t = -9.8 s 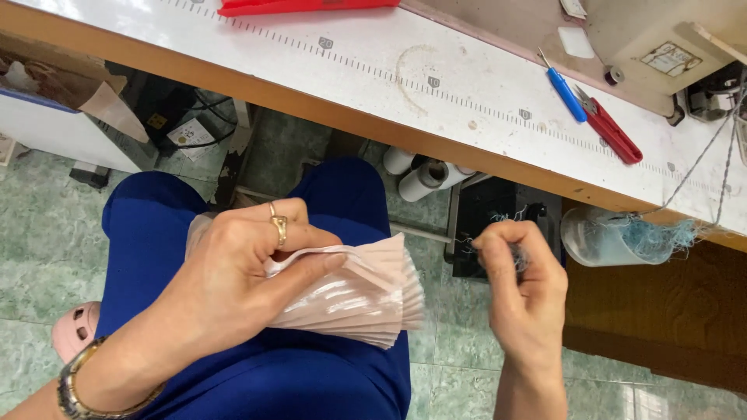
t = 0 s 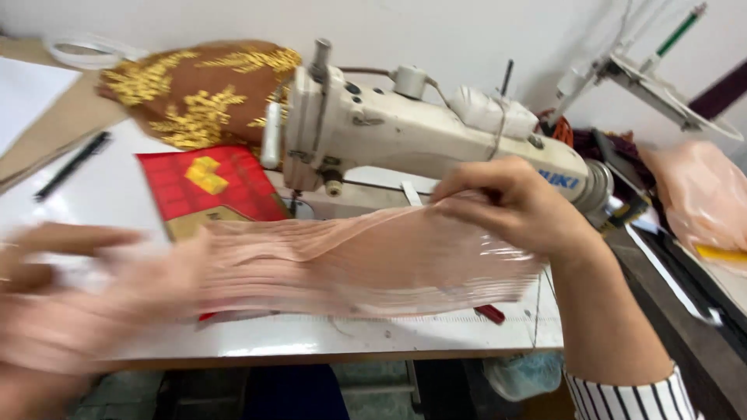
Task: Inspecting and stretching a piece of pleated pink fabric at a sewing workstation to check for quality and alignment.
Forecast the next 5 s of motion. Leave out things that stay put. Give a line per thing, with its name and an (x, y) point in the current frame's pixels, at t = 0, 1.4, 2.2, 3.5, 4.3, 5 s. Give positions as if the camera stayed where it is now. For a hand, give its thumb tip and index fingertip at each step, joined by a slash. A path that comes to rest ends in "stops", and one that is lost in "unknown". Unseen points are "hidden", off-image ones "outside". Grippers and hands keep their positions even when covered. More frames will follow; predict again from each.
pleated pink fabric: (321, 266) (242, 277) (177, 329) (134, 342) (226, 155) (228, 227)
left hand: (187, 233)/(159, 300) (85, 299)/(86, 294) (112, 270)/(66, 197) (191, 219)/(179, 221) unknown
right hand: (438, 213)/(431, 211) (305, 223)/(287, 198) (309, 241)/(289, 218) (205, 176)/(224, 184) outside outside

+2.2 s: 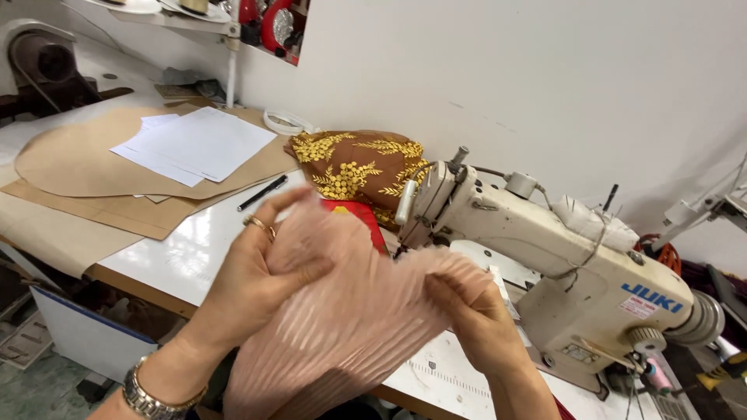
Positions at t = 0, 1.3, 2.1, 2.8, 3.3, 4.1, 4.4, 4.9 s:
pleated pink fabric: (338, 315) (340, 305) (430, 210) (408, 252) (413, 293) outside outside outside
left hand: (332, 260)/(320, 212) (402, 240)/(387, 241) (537, 51)/(541, 14) (480, 117)/(458, 120) (446, 198)/(433, 209) (536, 377)/(500, 368) (536, 403)/(528, 381) outside
right hand: (434, 284)/(419, 264) (408, 219)/(410, 227) (630, 8)/(627, 20) (503, 113)/(508, 126) (493, 227)/(501, 238) (519, 394)/(524, 408) (534, 415)/outside outside

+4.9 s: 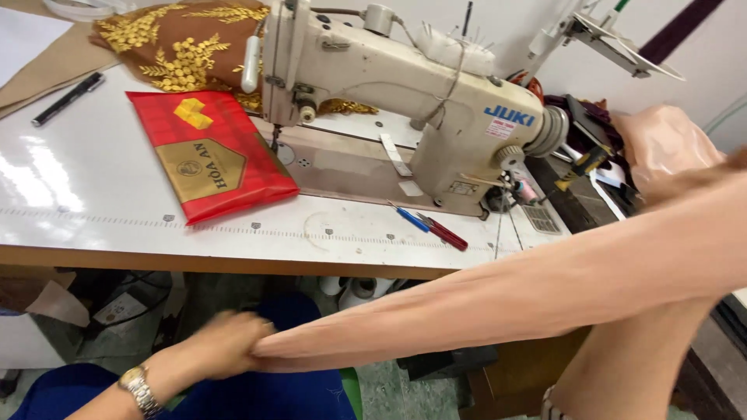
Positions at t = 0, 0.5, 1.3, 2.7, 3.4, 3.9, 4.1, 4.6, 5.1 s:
pleated pink fabric: (514, 294) (332, 377) outside (267, 407) (278, 416) (279, 413) (282, 413) (275, 416) (287, 408)
left hand: (271, 369)/(257, 354) outside (264, 399)/(280, 391) (275, 396)/(284, 400) (275, 393)/(274, 405) (270, 382)/(279, 383) (276, 393)/(274, 355) (271, 381)/(277, 405) (260, 385)/(265, 400)
right hand: (739, 187)/outside (338, 302)/(348, 314) (285, 377)/(292, 391) (284, 385)/(281, 388) (305, 387)/(307, 390) (288, 384)/(284, 383) (293, 383)/(299, 395) (289, 386)/(284, 381) (338, 352)/(338, 358)

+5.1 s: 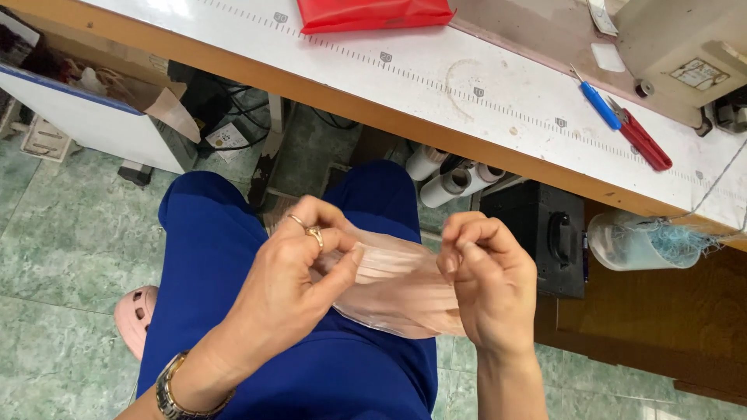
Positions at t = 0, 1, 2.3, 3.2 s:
pleated pink fabric: (385, 286) (400, 285) (404, 288) (410, 290)
left hand: (360, 251)/(361, 268) (385, 256)/(384, 263) (382, 250)/(390, 274) (404, 270)/(417, 265)
right hand: (458, 245)/(457, 252) (433, 268)/(437, 279) (421, 275)/(419, 261) (453, 260)/(448, 271)

